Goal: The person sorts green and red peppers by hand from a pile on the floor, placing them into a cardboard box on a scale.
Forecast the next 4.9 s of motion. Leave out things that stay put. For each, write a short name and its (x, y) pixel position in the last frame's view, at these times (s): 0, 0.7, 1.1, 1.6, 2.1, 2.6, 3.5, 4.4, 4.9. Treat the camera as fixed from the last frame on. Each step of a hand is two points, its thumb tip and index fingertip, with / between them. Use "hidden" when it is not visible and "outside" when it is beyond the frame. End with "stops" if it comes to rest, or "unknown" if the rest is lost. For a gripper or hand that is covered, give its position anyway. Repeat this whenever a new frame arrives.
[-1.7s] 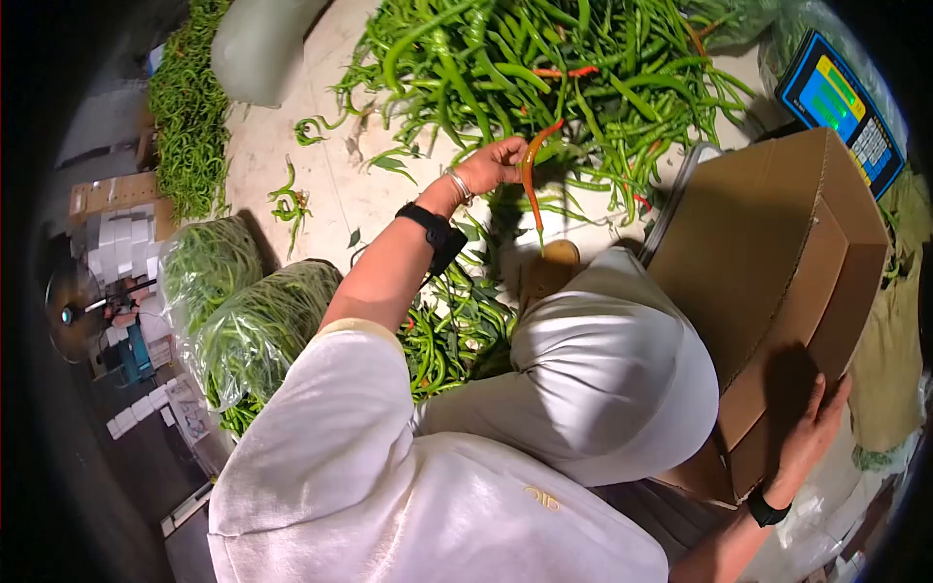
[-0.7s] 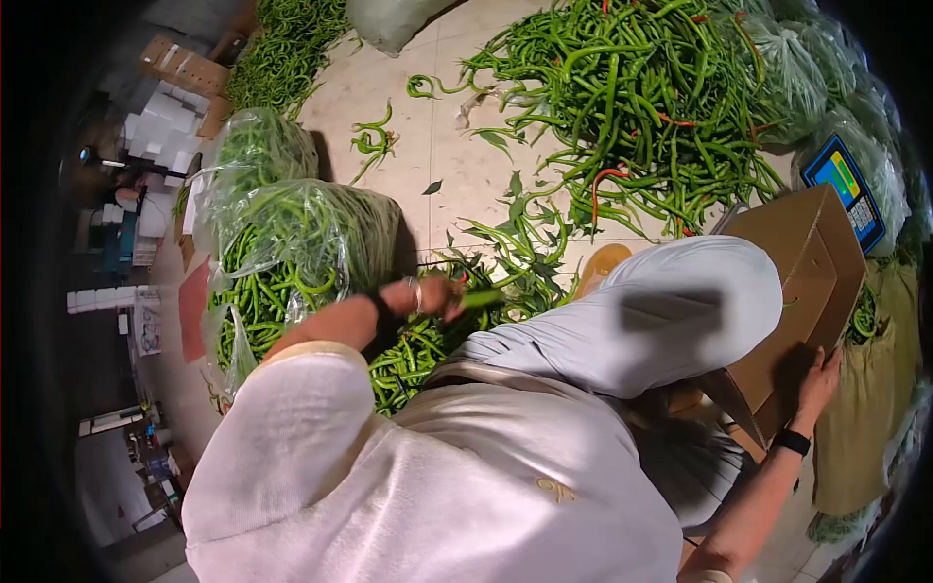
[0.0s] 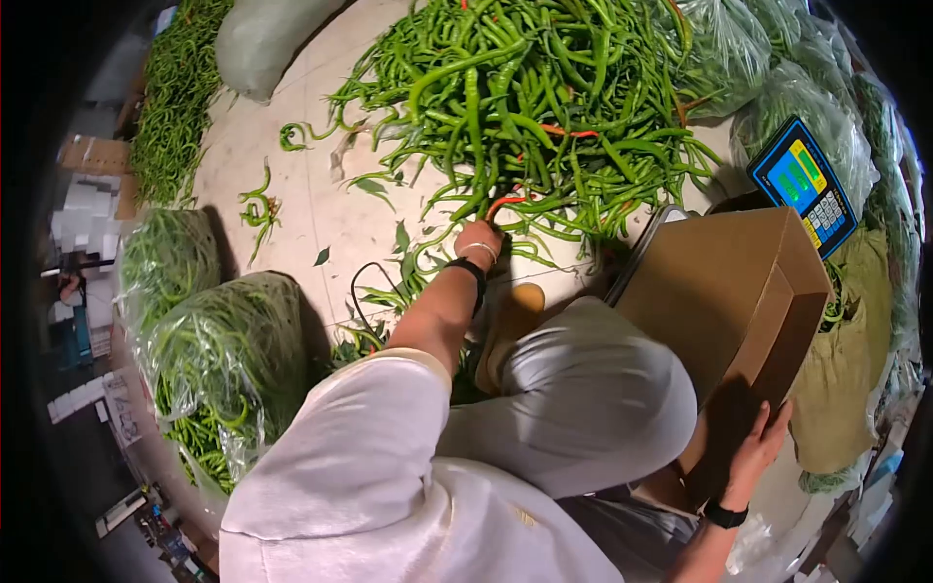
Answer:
bunch of red-orange peppers: (497, 207) (485, 212) (476, 216) (576, 163) (573, 144) (579, 127) (249, 250) (218, 378) hidden
left hand: (498, 234)/(485, 236) (533, 154)/(535, 145) (464, 195)/(475, 181) (553, 172)/(556, 162) (555, 159)/(552, 155) (563, 137)/(560, 121) (309, 273)/(323, 261) (226, 408)/(213, 368) unknown
right hand: (768, 409)/(790, 400) (769, 409)/(790, 398) (768, 407)/(788, 396) (771, 407)/(789, 396) (771, 407)/(789, 396) (771, 406)/(790, 395) (760, 384)/(782, 369) (767, 402)/(788, 391) (769, 386)/(791, 374)

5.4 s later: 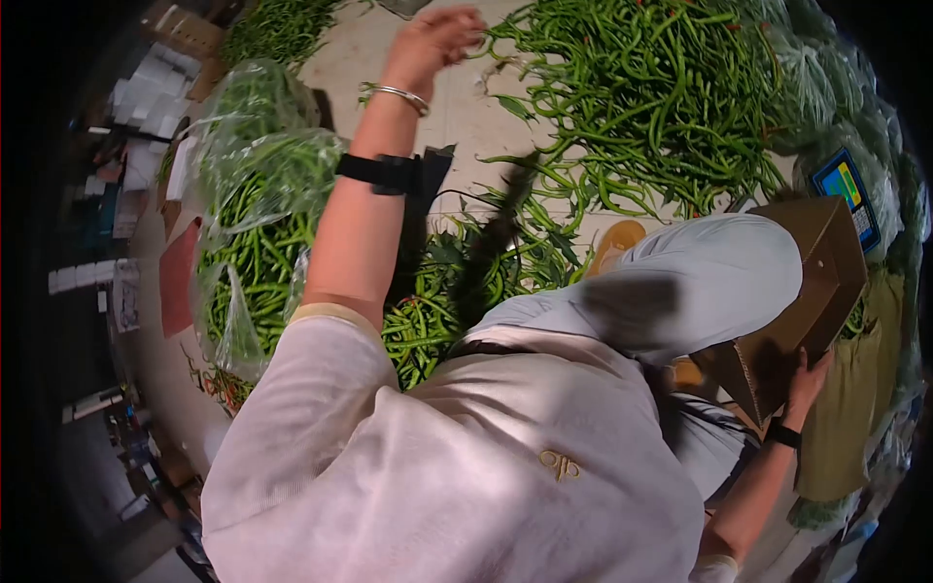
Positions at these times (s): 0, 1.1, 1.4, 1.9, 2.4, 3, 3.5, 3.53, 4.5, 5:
bunch of green peppers: hidden hidden hidden hidden (598, 229) (606, 212) (508, 137) (514, 134) (512, 77) (676, 60)
long hooked green pepper: hidden hidden hidden hidden hidden hidden hidden hidden (592, 28) (820, 49)
left hand: (465, 26)/(474, 12) (579, 191)/(586, 187) (611, 206)/(614, 204) (633, 200)/(638, 188) (602, 214)/(605, 206) (613, 192)/(616, 188) (544, 136)/(545, 136) (547, 136)/(547, 134) (538, 45)/(559, 51) (700, 19)/(764, 59)
right hand: (806, 349)/(826, 346) (813, 359)/(832, 347) (810, 360)/(828, 350) (812, 352)/(827, 343) (813, 350)/(826, 347) (812, 354)/(829, 349) (812, 357)/(828, 356) (812, 356)/(828, 354) (812, 343)/(829, 340) (838, 364)/(857, 364)

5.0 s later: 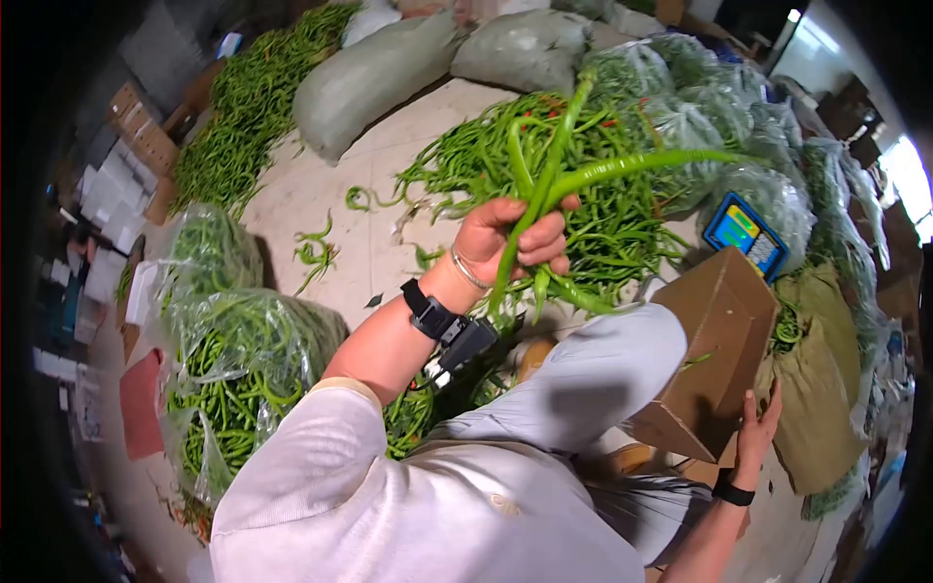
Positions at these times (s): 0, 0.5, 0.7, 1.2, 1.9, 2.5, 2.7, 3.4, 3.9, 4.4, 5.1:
bunch of green peppers: (536, 201) (674, 351) (692, 359) (734, 334) (689, 368) hidden hidden hidden hidden hidden hidden
long hooked green pepper: (627, 165) (796, 388) (806, 384) (817, 447) hidden hidden hidden hidden hidden hidden hidden
bunch of thick green peppers: hidden hidden hidden hidden hidden hidden hidden hidden (465, 266) (485, 264) (476, 242)
left hand: (513, 200)/(576, 204) (722, 385)/(748, 382) (740, 385)/(763, 380) (794, 347)/(798, 340) (552, 278)/(555, 280) (512, 263)/(511, 251) (521, 254)/(520, 241) (509, 282)/(508, 278) (471, 262)/(470, 256) (488, 258)/(482, 260) (481, 238)/(472, 239)
right hand: (754, 393)/(778, 381) (817, 399)/(814, 378) (837, 398)/(830, 388) (848, 424)/(849, 417) (748, 400)/(762, 396) (735, 396)/(749, 393) (736, 399)/(752, 396) (739, 403)/(754, 399) (740, 402)/(755, 400) (744, 409)/(759, 407) (728, 386)/(746, 387)

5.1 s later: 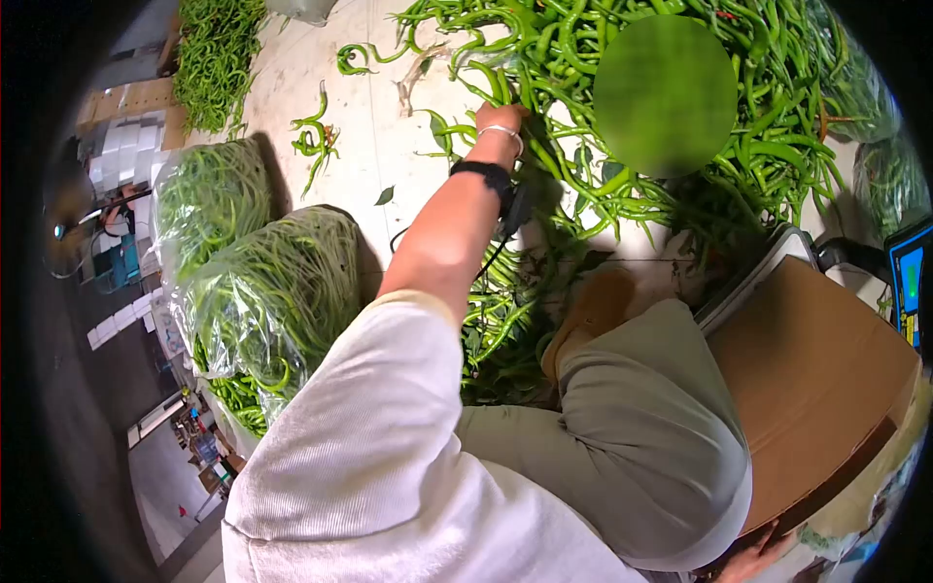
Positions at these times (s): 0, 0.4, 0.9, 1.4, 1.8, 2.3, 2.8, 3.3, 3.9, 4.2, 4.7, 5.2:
bunch of thick green peppers: (513, 114) (504, 130) (426, 179) outside hidden outside outside outside outside (435, 367) hidden hidden
left hand: (522, 109)/(508, 107) (501, 106)/(503, 106) (396, 146)/(408, 137) unknown

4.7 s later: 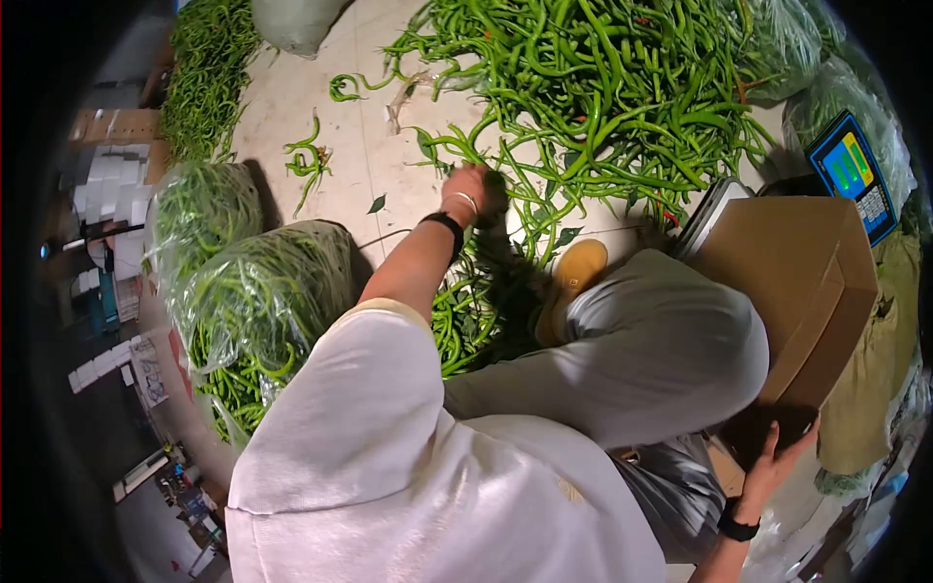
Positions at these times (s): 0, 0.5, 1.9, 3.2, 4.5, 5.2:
large bunch of long green peppers: hidden (495, 155) (479, 116) (589, 126) (627, 128) (541, 41)
left hand: (481, 185)/(484, 173) (480, 166)/(490, 154) (476, 133)/(471, 123) (596, 160)/(600, 136) (641, 157)/(641, 129) (561, 84)/(580, 45)

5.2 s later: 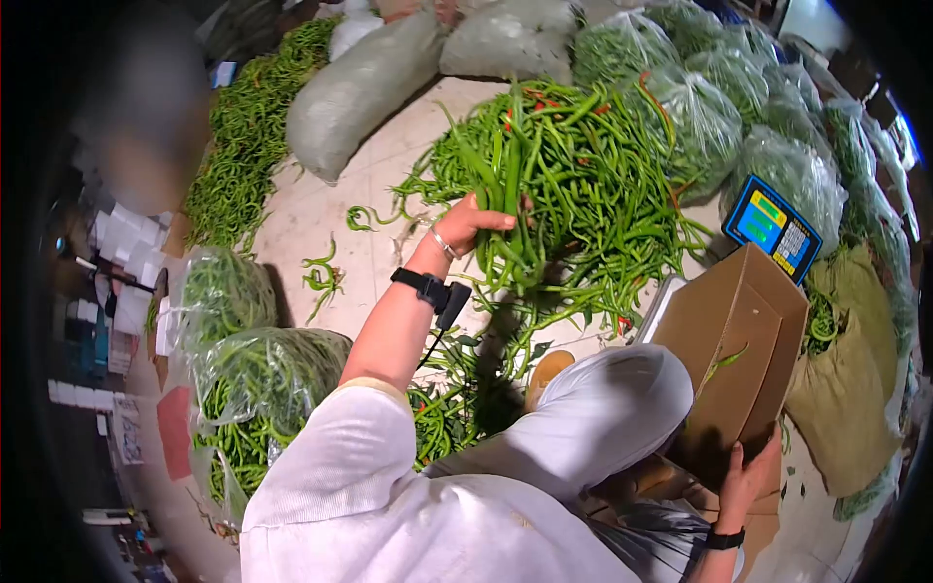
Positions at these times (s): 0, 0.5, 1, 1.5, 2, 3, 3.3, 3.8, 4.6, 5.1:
large bunch of long green peppers: (503, 197) (543, 189) (845, 424) (812, 437) (785, 423) hidden hidden hidden hidden hidden
handful of thin green peppers: hidden hidden hidden hidden hidden (548, 307) (553, 305) (546, 308) (531, 305) (486, 308)
left hand: (513, 223)/(525, 197) (478, 128)/(523, 98) (898, 355)/(912, 358) (849, 388)/(847, 392) (820, 392)/(814, 389) (503, 405)/(504, 401) (542, 323)/(546, 314) (529, 320)/(532, 312) (515, 314)/(515, 306) (462, 324)/(460, 325)
right hand: (744, 447)/(778, 424) (750, 463)/(781, 447) (822, 522)/(833, 481) (777, 532)/(795, 515) (761, 505)/(756, 497) (745, 437)/(752, 433) (743, 442)/(756, 434) (741, 436)/(755, 434) (742, 446)/(754, 443) (745, 448)/(758, 441)

